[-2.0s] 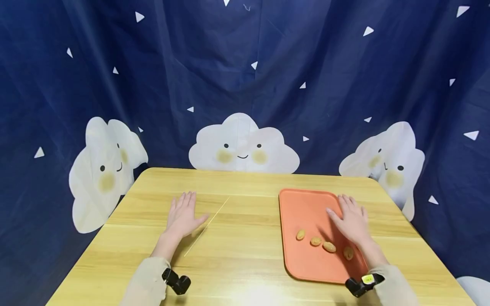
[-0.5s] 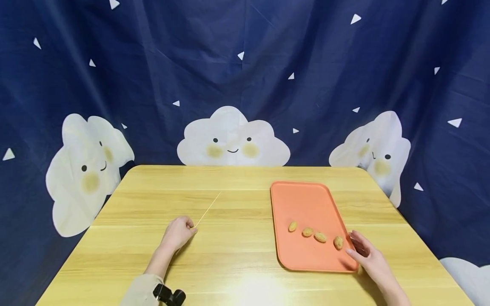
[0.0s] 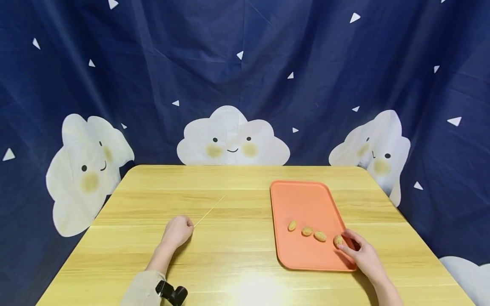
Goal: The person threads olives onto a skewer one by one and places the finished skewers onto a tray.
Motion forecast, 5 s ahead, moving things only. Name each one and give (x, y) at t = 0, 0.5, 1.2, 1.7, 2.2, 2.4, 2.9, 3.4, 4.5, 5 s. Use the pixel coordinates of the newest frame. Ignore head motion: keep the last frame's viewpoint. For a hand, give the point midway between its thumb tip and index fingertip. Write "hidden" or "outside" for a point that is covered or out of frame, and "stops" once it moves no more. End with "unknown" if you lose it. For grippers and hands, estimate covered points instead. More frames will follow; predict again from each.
thin wooden skewer: (199, 222) (200, 222) (202, 222) (202, 220) (203, 220) (203, 220) (205, 216) (214, 214) (226, 216) (235, 218)
yellow-brown olive: (338, 241) (338, 241) (338, 241) (340, 241) (347, 233) (346, 232) (340, 231) (332, 231) (302, 223) (300, 221)
left hand: (187, 231) (186, 232) (190, 233) (191, 232) (191, 232) (190, 232) (195, 226) (203, 226) (210, 231) (213, 230)
right hand: (340, 237) (338, 239) (338, 240) (341, 241) (346, 234) (345, 232) (338, 233) (330, 232) (300, 224) (298, 222)

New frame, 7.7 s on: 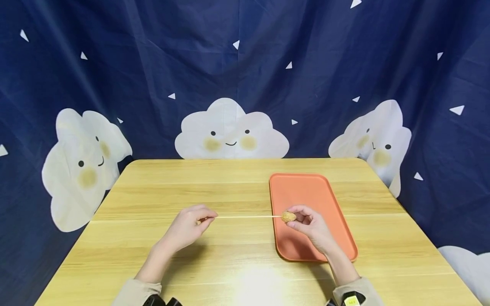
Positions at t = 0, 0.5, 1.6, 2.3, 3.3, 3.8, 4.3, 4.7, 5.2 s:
thin wooden skewer: (241, 217) (240, 216) (241, 218) (241, 218) (243, 221) (244, 221) (245, 222) (246, 221) (249, 223)

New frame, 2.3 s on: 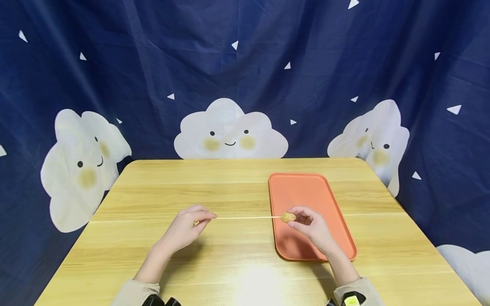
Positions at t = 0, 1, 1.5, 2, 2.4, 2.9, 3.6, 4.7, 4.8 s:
thin wooden skewer: (240, 218) (242, 221) (243, 221) (244, 221) (245, 221) (248, 223) (252, 222) stops
left hand: (211, 221) (212, 221) (215, 222) (216, 222) (218, 222) (220, 224) (224, 223) stops

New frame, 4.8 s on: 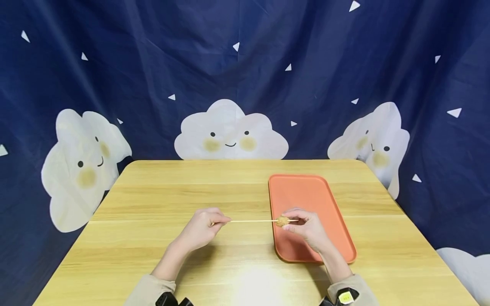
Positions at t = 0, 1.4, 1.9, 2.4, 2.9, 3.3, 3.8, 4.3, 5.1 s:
thin wooden skewer: (254, 221) (248, 215) (252, 214) (251, 214) (253, 214) (254, 214) (257, 215) (260, 214) (263, 216)
yellow-brown olive: (283, 221) (273, 215) (273, 214) (270, 214) (268, 215) (267, 215) (265, 215) (264, 216) (259, 218)
right hand: (281, 224) (275, 216) (275, 215) (273, 216) (270, 216) (269, 216) (266, 217) (266, 217) (260, 220)

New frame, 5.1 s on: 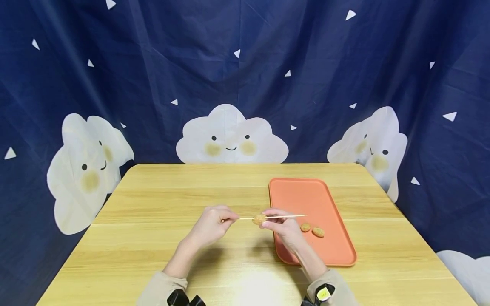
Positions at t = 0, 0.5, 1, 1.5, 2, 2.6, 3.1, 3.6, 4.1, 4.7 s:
yellow-brown olive: (260, 219) (258, 219) (253, 222) (250, 224) (250, 223) (250, 222) (249, 222) (244, 221) stops
right hand: (261, 221) (259, 222) (254, 224) (251, 226) (252, 225) (251, 225) (252, 224) (288, 217) (322, 221) (318, 230)

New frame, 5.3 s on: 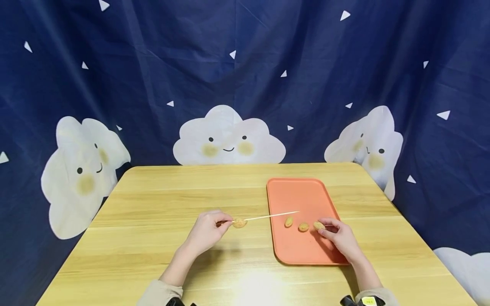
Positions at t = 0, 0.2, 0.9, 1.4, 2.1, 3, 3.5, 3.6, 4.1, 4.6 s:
yellow-brown olive: (319, 226) (319, 222) (313, 216) (307, 214) (303, 211) (300, 218) (296, 216) (296, 216) (293, 217) (291, 218)
right hand: (318, 226) (317, 224) (311, 216) (305, 217) (301, 213) (298, 219) (294, 219) (293, 219) (291, 220) (289, 221)

